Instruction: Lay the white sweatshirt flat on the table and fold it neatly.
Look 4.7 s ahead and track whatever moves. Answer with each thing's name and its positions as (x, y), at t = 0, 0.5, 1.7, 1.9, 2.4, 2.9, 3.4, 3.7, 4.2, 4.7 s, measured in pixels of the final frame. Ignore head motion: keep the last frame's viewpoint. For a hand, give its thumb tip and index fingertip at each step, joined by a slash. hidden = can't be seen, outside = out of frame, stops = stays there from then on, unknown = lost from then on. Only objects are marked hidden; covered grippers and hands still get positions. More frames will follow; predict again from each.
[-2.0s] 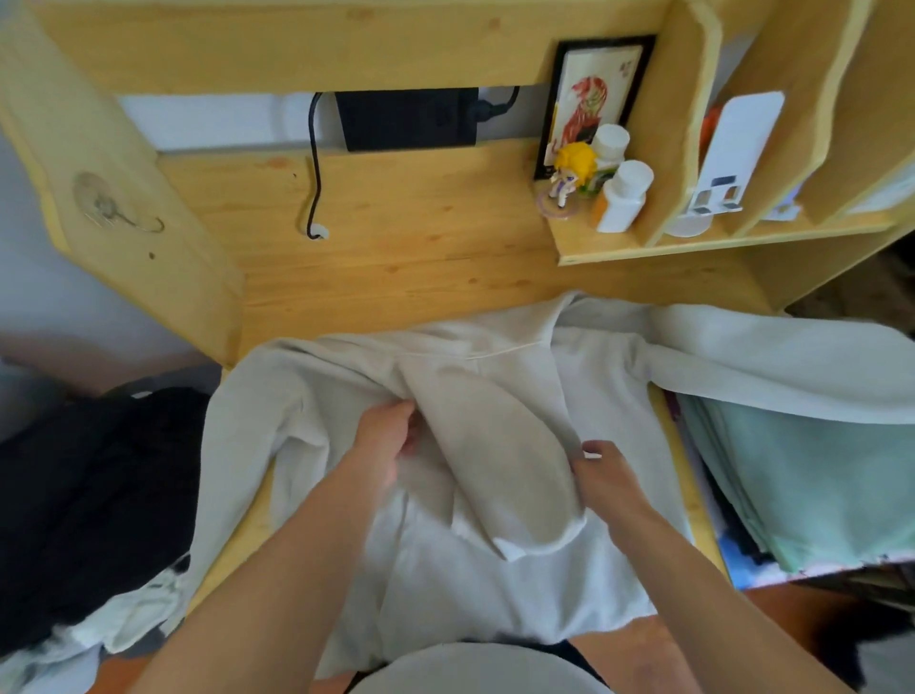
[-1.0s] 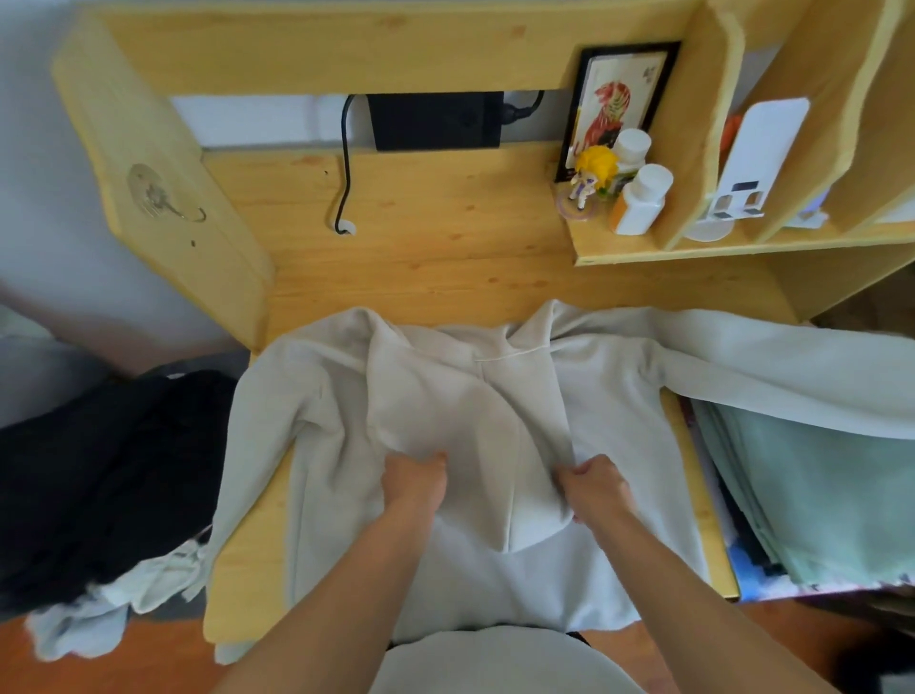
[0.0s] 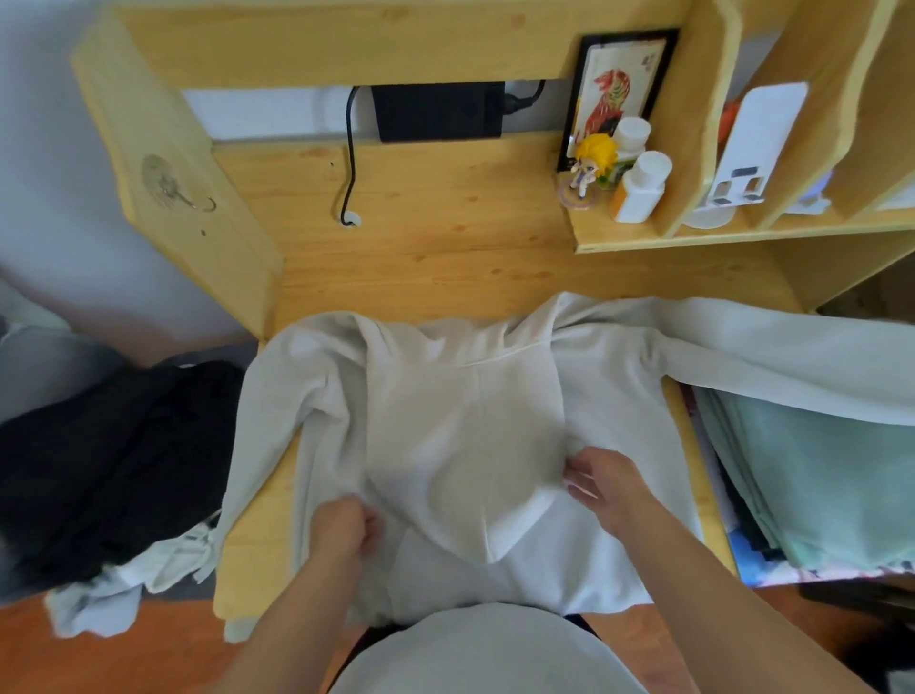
white hooded sweatshirt: (479, 458) (474, 454) (490, 443) (489, 438) (489, 441) (481, 445) (473, 438) (472, 438) (479, 426) (486, 431)
left hand: (364, 512)/(371, 513) (396, 435)/(405, 418) (381, 386)/(388, 367) (406, 376)/(404, 376) (350, 360)/(357, 361) (401, 310)/(396, 332) (358, 327)/(361, 331) (363, 339)/(358, 346) (388, 309)/(385, 291) (306, 588)/(280, 600)
right hand: (577, 464)/(568, 457) (560, 404)/(549, 398) (572, 369)/(561, 359) (546, 352)/(544, 350) (561, 344)/(564, 337) (543, 318)/(543, 325) (487, 348)/(488, 322) (502, 335)/(509, 316) (523, 318)/(535, 294) (537, 518)/(538, 499)

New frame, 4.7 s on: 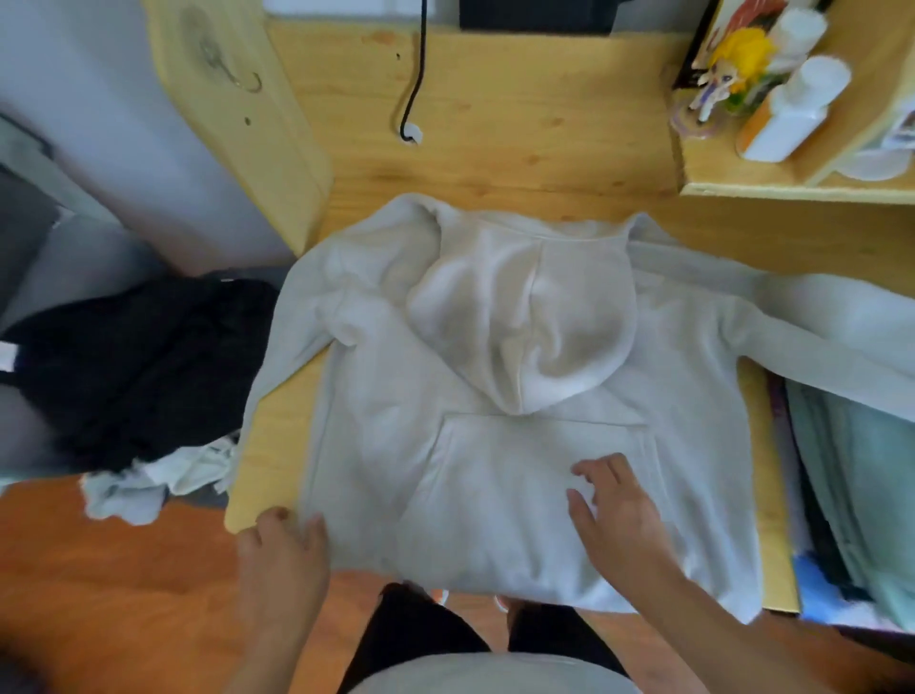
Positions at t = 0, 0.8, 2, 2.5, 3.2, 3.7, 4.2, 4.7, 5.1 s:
white hooded sweatshirt: (529, 393) (511, 396) (503, 417) (505, 420) (519, 408) (518, 409) (506, 417) (515, 423) (516, 417)
left hand: (314, 522)/(288, 529) (354, 529)/(354, 484) (500, 285)/(511, 251) (600, 300)/(614, 271) (594, 224)/(597, 219) (621, 200)/(603, 209) (444, 268)/(432, 258) (431, 316)/(433, 294) (427, 326)/(443, 291)
right hand: (572, 498)/(576, 478) (565, 213)/(538, 215) (615, 362)/(634, 326) (644, 399)/(657, 396) (672, 362)/(710, 320) (625, 321)/(646, 281) (625, 321)/(644, 274) (612, 351)/(612, 327) (607, 362)/(610, 343)

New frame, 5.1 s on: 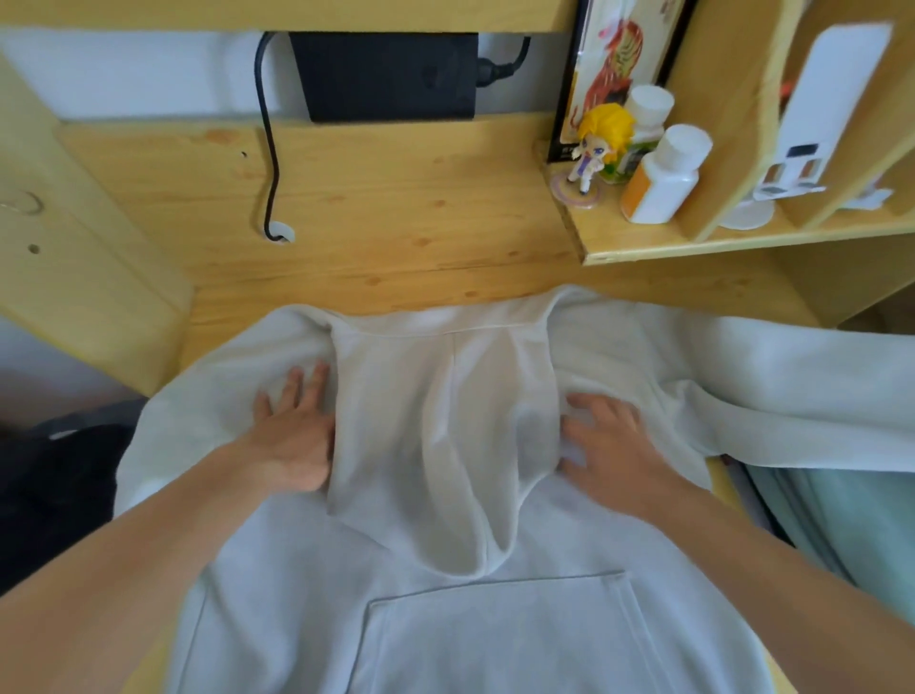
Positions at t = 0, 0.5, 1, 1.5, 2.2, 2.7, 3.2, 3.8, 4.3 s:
white hooded sweatshirt: (465, 522) (466, 515) (476, 580) (448, 561) (473, 525) (468, 533) (469, 534) (470, 522) (467, 532)
left hand: (336, 447)/(350, 398) (343, 309)/(319, 277) (175, 318)/(158, 330) (192, 258)/(177, 250) (278, 427)/(255, 387) (320, 374)/(296, 340) (318, 343)/(321, 342) (404, 404)/(385, 368) (377, 449)/(355, 474)
right hand: (552, 448)/(547, 421) (540, 301)/(547, 267) (694, 340)/(686, 334) (617, 299)/(606, 254) (573, 371)/(589, 339) (465, 431)/(483, 374) (517, 325)/(525, 338) (469, 387)/(476, 342) (512, 418)/(535, 419)

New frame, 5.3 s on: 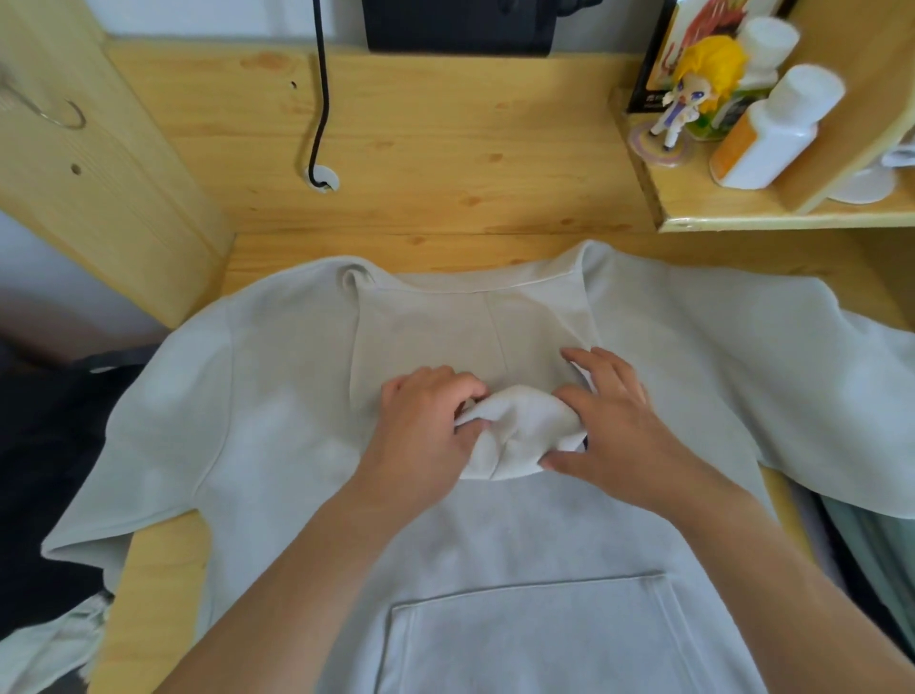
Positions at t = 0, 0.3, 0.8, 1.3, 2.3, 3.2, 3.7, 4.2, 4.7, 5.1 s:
white hooded sweatshirt: (500, 508) (512, 516) (518, 520) (504, 512) (506, 509) (501, 510) (504, 507) (504, 507) (442, 533) (200, 653)
left hand: (474, 418)/(484, 407) (469, 342)/(448, 301) (343, 312)/(363, 288) (324, 388)/(354, 425) (348, 357)/(347, 340) (455, 479)/(447, 458) (450, 410)/(435, 363) (316, 517)/(293, 473) (6, 540)/(92, 535) outside
right hand: (548, 458)/(547, 416) (586, 305)/(575, 285) (623, 303)/(582, 253) (594, 386)/(587, 420) (614, 332)/(613, 319) (531, 407)/(544, 341) (477, 399)/(493, 340) (455, 439)/(463, 381) (301, 570)/(314, 482) (278, 553)/(305, 494)

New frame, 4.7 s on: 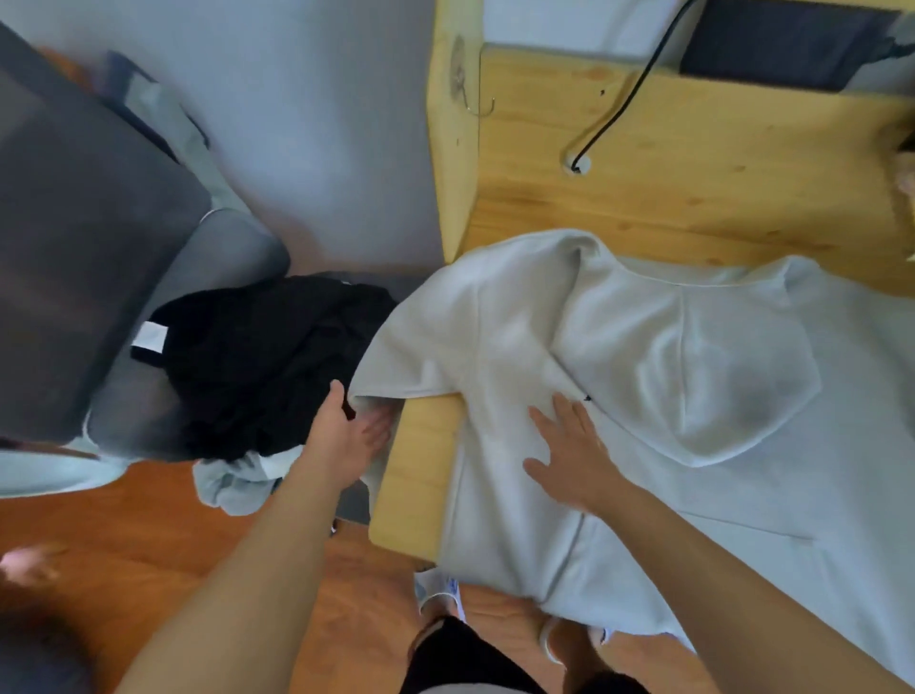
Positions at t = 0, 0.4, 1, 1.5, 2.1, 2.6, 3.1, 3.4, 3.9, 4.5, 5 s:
white hooded sweatshirt: (658, 451) (611, 444) (676, 456) (681, 454) (679, 457) (630, 449) (635, 452) (626, 448) (650, 440) (645, 433) (641, 443)
left hand: (348, 381)/(378, 395) (321, 343)/(291, 302) (471, 442)/(483, 413) (467, 402)/(458, 415) (484, 413)/(469, 423) (428, 403)/(415, 385) (414, 405)/(428, 388) (515, 362)/(531, 325) (498, 245)/(496, 242) (529, 220)/(512, 206) (467, 322)/(455, 304)
right hand: (525, 455)/(535, 398) (521, 436)/(530, 404) (841, 505)/(755, 493) (782, 663)/(790, 647) (637, 550)/(666, 508) (630, 553)/(656, 505) (725, 588)/(725, 552) (680, 460)/(685, 414) (687, 335)/(703, 302) (653, 344)/(658, 306) (655, 346)/(672, 312)

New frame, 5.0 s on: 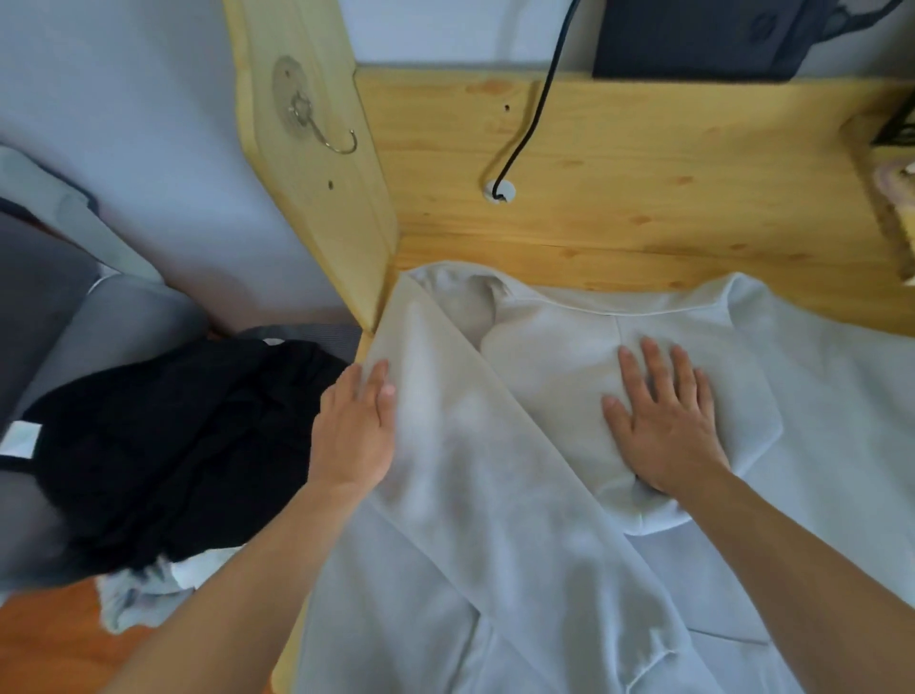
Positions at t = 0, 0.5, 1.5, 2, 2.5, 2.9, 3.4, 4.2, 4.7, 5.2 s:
white hooded sweatshirt: (608, 522) (607, 521) (590, 487) (616, 503) (674, 542) (670, 568) (598, 495) (589, 496) (582, 490) (592, 479)
left hand: (385, 390)/(375, 365) (483, 404)/(477, 359) (446, 665)/(429, 589) outside/(446, 603) outside outside/(730, 636) (501, 636)/(496, 595) (470, 662)/(463, 625) (586, 624)/(564, 555) (502, 588)/(486, 599)
right hand: (613, 397)/(631, 350) (604, 399)/(626, 350) outside/(822, 647) outside outside outside outside outside (723, 475)/(716, 414) (701, 649)/(694, 630)

